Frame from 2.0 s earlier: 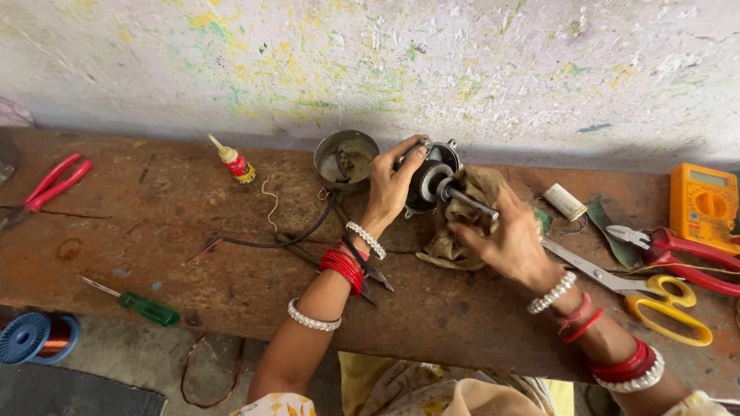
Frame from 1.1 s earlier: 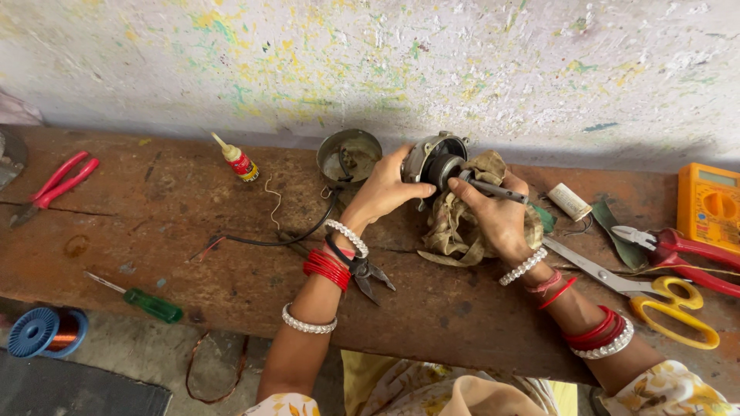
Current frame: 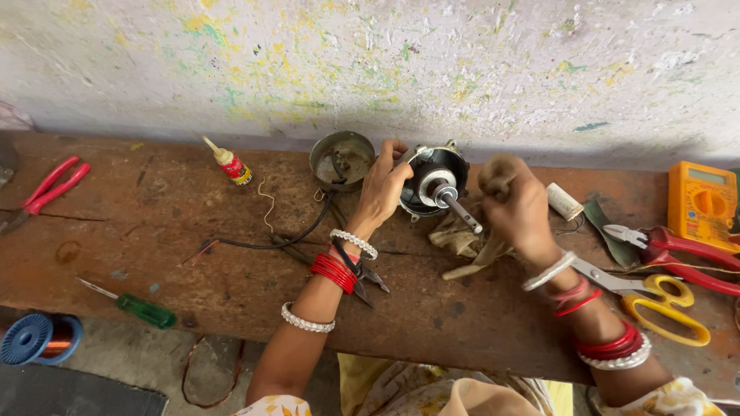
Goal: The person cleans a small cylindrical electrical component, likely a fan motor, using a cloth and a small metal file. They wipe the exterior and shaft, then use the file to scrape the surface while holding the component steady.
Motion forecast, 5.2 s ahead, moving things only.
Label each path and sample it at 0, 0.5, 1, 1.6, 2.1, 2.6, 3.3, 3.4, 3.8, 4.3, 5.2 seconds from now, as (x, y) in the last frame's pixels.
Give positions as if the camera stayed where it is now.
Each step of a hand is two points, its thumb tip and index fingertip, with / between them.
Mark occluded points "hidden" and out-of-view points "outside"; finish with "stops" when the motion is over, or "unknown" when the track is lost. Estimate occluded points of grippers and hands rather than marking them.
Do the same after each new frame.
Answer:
dirty beige cloth: (480, 222) (480, 233) (476, 236) (476, 226) (474, 227) (471, 227) (464, 228) (464, 228) (445, 241) (439, 243) (459, 234)
left hand: (409, 168)/(405, 153) (410, 175)/(413, 145) (415, 168)/(420, 145) (409, 150)/(419, 141) (412, 152)/(422, 143) (414, 153)/(423, 143) (416, 152)/(423, 142) (415, 152)/(423, 142) (417, 154)/(423, 142) (420, 155)/(427, 144) (428, 159)/(434, 146)
right hand: (492, 194)/(488, 170) (467, 213)/(458, 204) (455, 210)/(473, 169) (430, 237)/(442, 221) (424, 250)/(437, 226) (430, 243)/(434, 217) (433, 236)/(465, 224) (425, 234)/(452, 222) (411, 243)/(419, 212) (428, 241)/(448, 224) (456, 230)/(472, 212)

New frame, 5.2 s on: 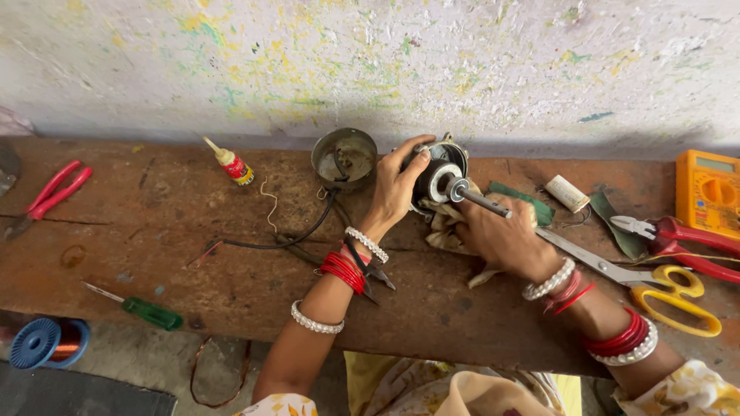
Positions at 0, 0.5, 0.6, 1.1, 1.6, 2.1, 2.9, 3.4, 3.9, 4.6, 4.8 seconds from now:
dirty beige cloth: (460, 229) (436, 251) (432, 250) (450, 231) (422, 249) (441, 244) (433, 250) (433, 251) (457, 250) (470, 247) (518, 214)
right hand: (457, 225)/(472, 206) (417, 242)/(417, 231) (414, 245)/(404, 206) (447, 226)/(469, 206) (417, 250)/(412, 209) (454, 242)/(458, 198) (450, 229)/(464, 213) (452, 228)/(442, 198) (504, 201)/(511, 170) (495, 251)/(490, 244) (558, 191)/(530, 190)

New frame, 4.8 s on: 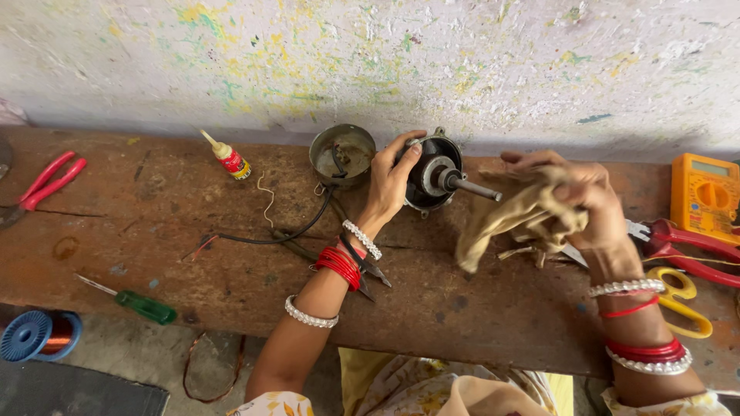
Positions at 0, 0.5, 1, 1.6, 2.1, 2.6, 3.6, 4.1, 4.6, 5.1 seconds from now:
dirty beige cloth: (520, 213) (492, 229) (469, 237) (473, 238) (479, 228) (480, 228) (433, 248) (430, 246) (432, 253) (450, 249)
right hand: (562, 190)/(533, 189) (459, 211)/(458, 187) (449, 219)/(436, 208) (450, 226)/(447, 213) (463, 213)/(461, 177) (448, 204)/(459, 195) (429, 252)/(422, 197) (423, 235)/(423, 213) (428, 242)/(420, 203) (447, 236)/(440, 213)

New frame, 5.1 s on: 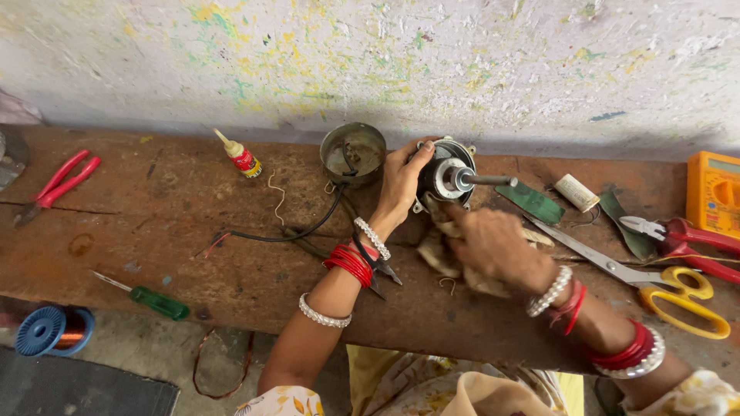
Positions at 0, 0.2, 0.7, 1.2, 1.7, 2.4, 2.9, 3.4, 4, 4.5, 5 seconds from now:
metal fan motor with shaft: (446, 174) (449, 178) (451, 180) (449, 180) (461, 180) (457, 182) (454, 177) (447, 172) (447, 173) (449, 178) (448, 182)
dirty beige cloth: (460, 250) (467, 245) (454, 249) (462, 250) (453, 252) (463, 255) (467, 238) (478, 233) (491, 221) (575, 172) (635, 168)
left hand: (429, 145)/(439, 142) (434, 147)/(440, 141) (440, 156)/(442, 145) (433, 152)/(442, 146) (443, 159)/(442, 144) (440, 158)/(438, 146) (445, 157)/(437, 138) (432, 153)/(437, 137) (425, 158)/(435, 141) (422, 172)/(437, 146) (426, 180)/(439, 156)
right hand: (458, 236)/(451, 213) (460, 227)/(464, 207) (442, 242)/(442, 210) (466, 238)/(455, 210) (427, 238)/(429, 207) (452, 252)/(464, 229) (450, 223)/(449, 203) (470, 217)/(463, 199) (465, 208)/(471, 216) (575, 155)/(563, 144) (626, 127)/(605, 126)

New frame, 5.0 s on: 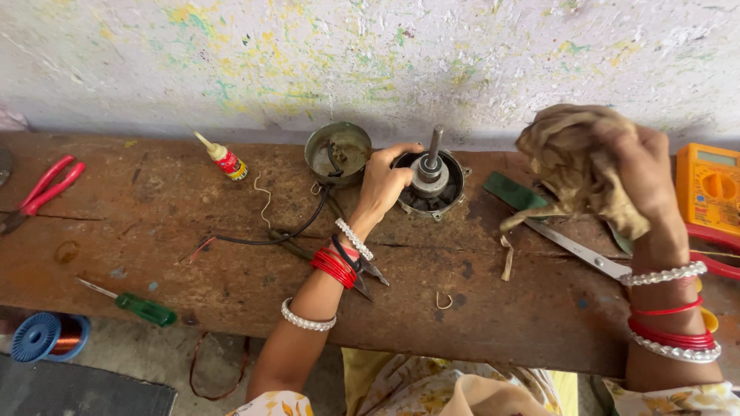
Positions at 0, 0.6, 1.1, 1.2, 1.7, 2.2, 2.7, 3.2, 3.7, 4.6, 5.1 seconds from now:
dirty beige cloth: (576, 164) (606, 176) (519, 252) stops
green sandpaper strip: (515, 193) (515, 193) (515, 193) (515, 193) (494, 187) (497, 183) (445, 196) (442, 195) (446, 190) (462, 173) (479, 166)
left hand: (407, 178)/(420, 153) (437, 196)/(424, 154) (434, 200)/(424, 156) (436, 198)/(421, 156) (441, 197)/(419, 155) (441, 196)/(411, 164) (439, 200)/(418, 163) (435, 193)/(422, 163) (437, 203)/(427, 163) (437, 207)/(429, 160) (443, 201)/(417, 158)
right hand: (599, 118)/(580, 118) (646, 140)/(628, 147) (534, 173)/(532, 168) (507, 188)/(517, 176) (495, 191)/(505, 173) (496, 158)/(503, 148) (436, 167)/(433, 154) (439, 169)/(435, 160) (443, 172)/(440, 163) (459, 143)/(461, 124) (482, 154)/(474, 148)

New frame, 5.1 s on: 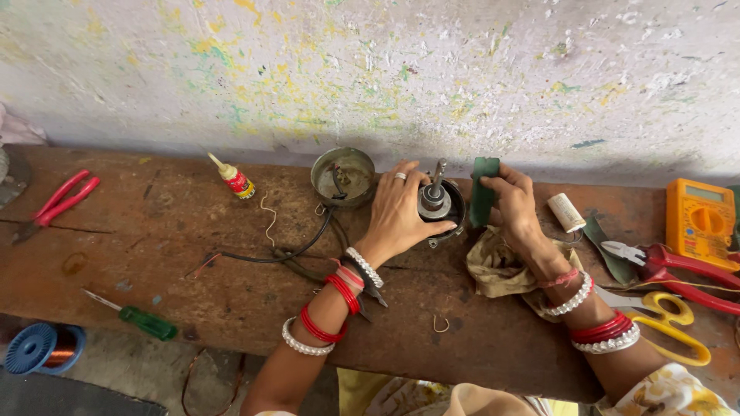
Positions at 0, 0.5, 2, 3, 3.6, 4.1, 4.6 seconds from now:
green sandpaper strip: (483, 192) (467, 181) (458, 225) (455, 214) (462, 200) (456, 215) hidden
right hand: (486, 181)/(478, 175) (464, 192)/(462, 170) (447, 198)/(454, 200) (449, 186)/(454, 185) (466, 201)/(460, 186) (452, 214)/(448, 197) (450, 209)/(445, 199)

